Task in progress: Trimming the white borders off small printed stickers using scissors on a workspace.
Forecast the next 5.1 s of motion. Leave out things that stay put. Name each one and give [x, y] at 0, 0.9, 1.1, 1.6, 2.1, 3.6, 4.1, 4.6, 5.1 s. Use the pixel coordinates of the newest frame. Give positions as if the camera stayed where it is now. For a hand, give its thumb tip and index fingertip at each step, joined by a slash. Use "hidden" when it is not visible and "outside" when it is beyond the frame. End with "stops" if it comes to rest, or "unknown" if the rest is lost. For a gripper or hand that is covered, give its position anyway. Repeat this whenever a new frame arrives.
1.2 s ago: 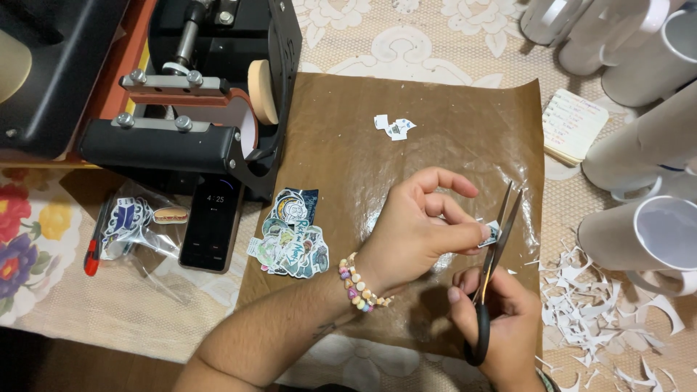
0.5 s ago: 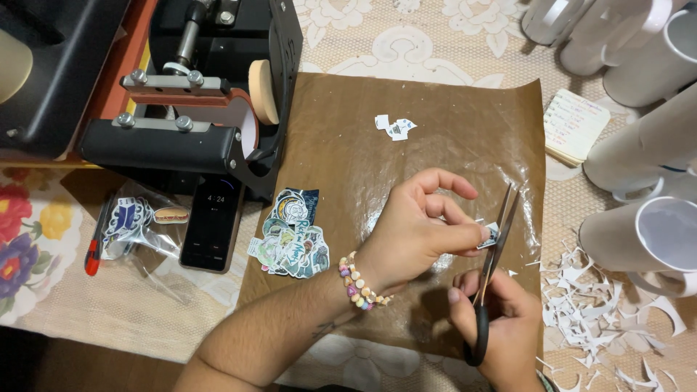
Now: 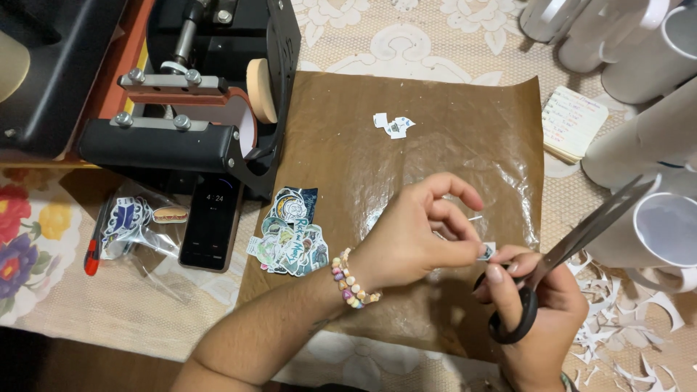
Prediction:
black-handled scissors: [541, 269] [493, 273] [490, 269] [488, 268] [488, 269] [611, 300] [582, 285] [549, 253] [548, 252]
small teal printed sticker: [487, 253] [491, 231] [489, 230] [486, 230] [486, 231] [394, 228] hidden hidden hidden
left hand: [481, 250]/[476, 213] [485, 233]/[485, 233] [486, 231]/[484, 231] [483, 230]/[480, 230] [484, 230]/[481, 230] [390, 239]/[385, 244] [385, 182]/[378, 191] [373, 124]/[374, 135] [361, 114]/[366, 127]
right hand: [491, 270]/[512, 279] [451, 295]/[466, 299] [450, 295]/[464, 300] [449, 292]/[464, 299] [450, 291]/[465, 300] [629, 316]/[596, 270] [588, 304]/[558, 259] [510, 253]/[523, 240] [505, 254]/[520, 241]

